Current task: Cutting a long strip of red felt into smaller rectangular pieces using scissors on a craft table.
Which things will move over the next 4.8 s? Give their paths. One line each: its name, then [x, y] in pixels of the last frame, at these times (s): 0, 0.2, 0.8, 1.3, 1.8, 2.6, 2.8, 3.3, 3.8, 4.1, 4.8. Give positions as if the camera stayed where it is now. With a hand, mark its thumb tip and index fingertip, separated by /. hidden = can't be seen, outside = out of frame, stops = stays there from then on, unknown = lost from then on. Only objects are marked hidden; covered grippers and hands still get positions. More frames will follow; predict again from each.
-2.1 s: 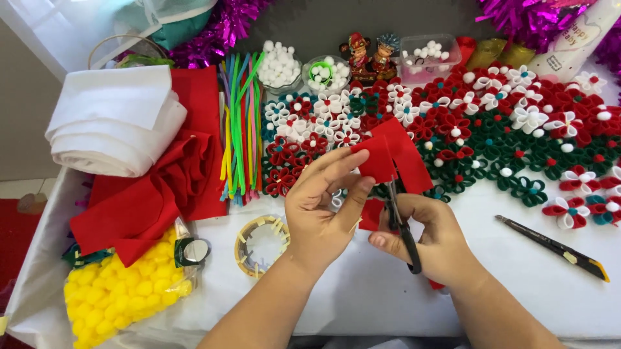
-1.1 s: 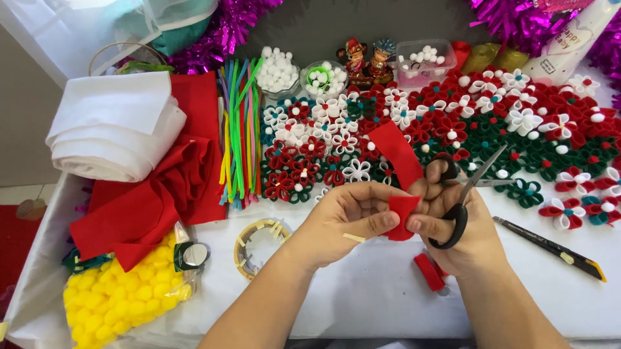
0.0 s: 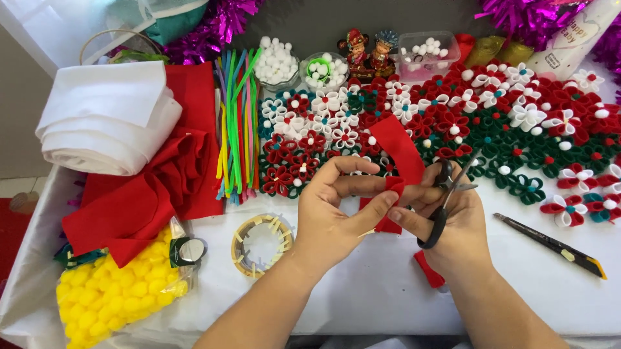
black-handled scissors: [448, 194] [445, 196] [446, 198] [447, 201] [445, 203] [443, 191] [444, 190] [447, 188] [450, 192] [446, 199] [416, 200]
small red felt piece: [395, 187] [398, 190] [403, 195] [407, 200] [398, 195] [395, 199] [393, 201] [392, 197] [390, 194] [382, 186] [363, 173]
left hand: [393, 198]/[378, 171] [398, 200]/[384, 192] [394, 208]/[403, 207] [399, 210]/[409, 207] [401, 208]/[380, 182] [391, 199]/[396, 192] [393, 202]/[398, 185] [396, 202]/[398, 181] [396, 203]/[397, 181] [381, 185]/[380, 162] [361, 171]/[356, 149]
right hand: [392, 214]/[426, 187] [392, 210]/[427, 185] [393, 213]/[429, 185] [389, 219]/[425, 191] [386, 224]/[417, 192] [389, 221]/[411, 190] [391, 220]/[412, 188] [395, 213]/[415, 187] [394, 213]/[419, 185] [384, 223]/[416, 189] [442, 197]/[443, 200]

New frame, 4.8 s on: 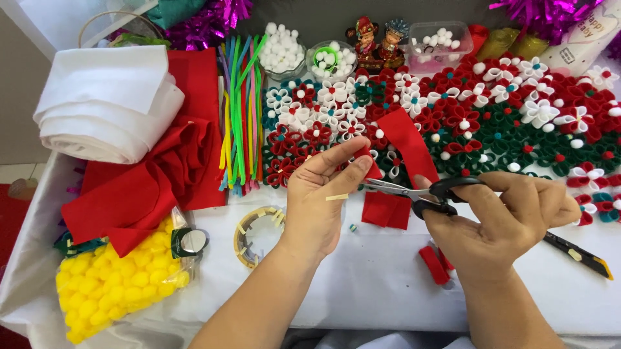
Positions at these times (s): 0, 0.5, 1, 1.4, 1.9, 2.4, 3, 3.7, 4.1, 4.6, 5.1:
black-handled scissors: [423, 194] [425, 195] [469, 198] [417, 224] [409, 217] [408, 221] [407, 227] [415, 218] [411, 219] [418, 219] [476, 190]
small red felt piece: [370, 165] [373, 166] [372, 167] [368, 158] [365, 158] [368, 160] [373, 161] [396, 180] [391, 176] [404, 188] [410, 189]
left hand: [368, 163]/[363, 141] [371, 166]/[371, 144] [368, 163]/[366, 141] [361, 164]/[359, 131] [359, 162]/[359, 133] [366, 170]/[359, 134] [372, 179]/[362, 134] [395, 195]/[392, 158] [388, 189]/[387, 151] [402, 204]/[405, 168] [406, 209]/[403, 157]
right hand: [450, 192]/[451, 195] [451, 184]/[457, 199] [421, 192]/[465, 192] [419, 256]/[394, 257] [415, 250]/[392, 263] [415, 255]/[390, 265] [416, 260]/[392, 276] [433, 250]/[404, 274] [429, 242]/[410, 274] [437, 245]/[409, 273] [487, 213]/[426, 235]

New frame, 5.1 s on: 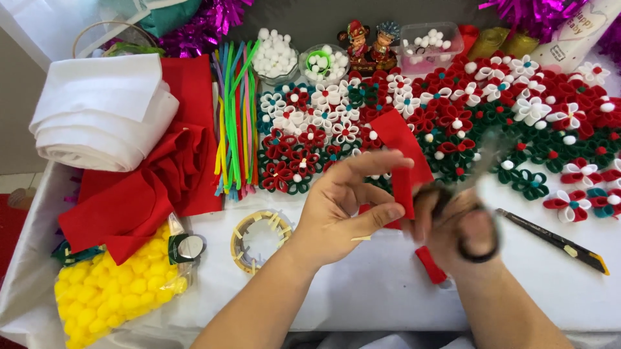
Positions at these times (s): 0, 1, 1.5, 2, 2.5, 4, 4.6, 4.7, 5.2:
black-handled scissors: [466, 192] [440, 181] [438, 175] [430, 180] [419, 189] [449, 192] [450, 185] [448, 186] [473, 171]
small red felt piece: [403, 192] [442, 253] stops
red felt rectangle: [384, 217] [387, 211] [386, 215] [397, 203] [394, 198] [388, 185] [374, 164] [372, 161] [371, 176]
left hand: [398, 212]/[394, 160] [382, 217]/[383, 187] [369, 197]/[379, 201] [381, 187]/[382, 184] [382, 187]/[382, 183] [364, 180]/[376, 181] [381, 202]/[391, 196] [384, 202]/[392, 196] [375, 187]/[363, 144]
right hand: [476, 215]/[419, 237] [423, 208]/[447, 186] [416, 199]/[453, 176] [406, 205]/[442, 166] [401, 211]/[421, 180] [404, 206]/[441, 177] [399, 197]/[451, 172] [396, 198]/[448, 173] [423, 173]/[461, 156]

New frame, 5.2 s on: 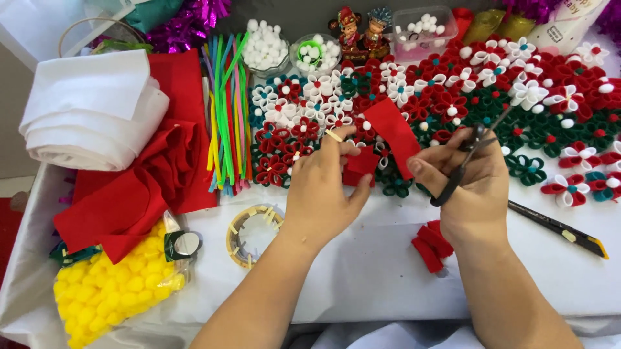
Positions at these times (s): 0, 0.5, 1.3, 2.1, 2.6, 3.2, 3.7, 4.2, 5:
black-handled scissors: [466, 158] [448, 163] [439, 159] [436, 165] [442, 168] [443, 164] [450, 163] [453, 171] [455, 172]
red felt rectangle: [360, 167] [363, 166] [396, 174] [387, 176] [387, 171] [389, 179] [379, 186] [384, 174] [389, 176]
red felt rectangle: hidden hidden [390, 188] [391, 201] [388, 209] stops
left hand: [367, 178]/[353, 135] [356, 168]/[362, 125] [373, 164]/[375, 160] [368, 160]/[365, 158] [378, 170]/[366, 157] [388, 184]/[376, 171] [398, 189]/[382, 174] [383, 175]/[370, 164] [390, 183]/[362, 156]
right hand: [415, 162]/[453, 143] [401, 170]/[436, 150] [396, 178]/[441, 148] [392, 185]/[435, 152] [398, 179]/[434, 153] [395, 182]/[438, 153] [404, 170]/[435, 154] [401, 183]/[432, 152] [404, 179]/[445, 152]

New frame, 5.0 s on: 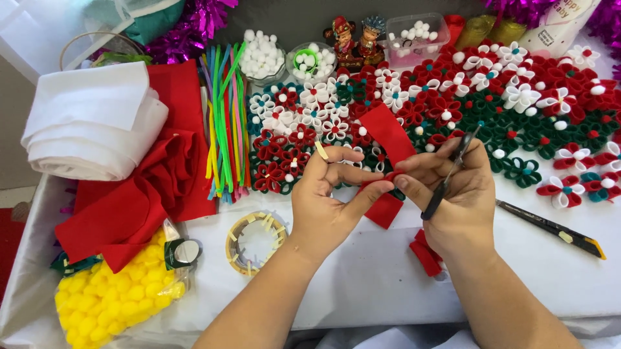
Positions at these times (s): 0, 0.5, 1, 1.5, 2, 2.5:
black-handled scissors: [450, 174] [451, 173] [461, 170] [458, 166] [462, 165] [459, 174]
left hand: [387, 187]/[359, 160] [394, 202]/[361, 170] [391, 193]/[372, 160] [393, 195]/[368, 163] [396, 198]/[368, 177] [392, 196]/[371, 176]

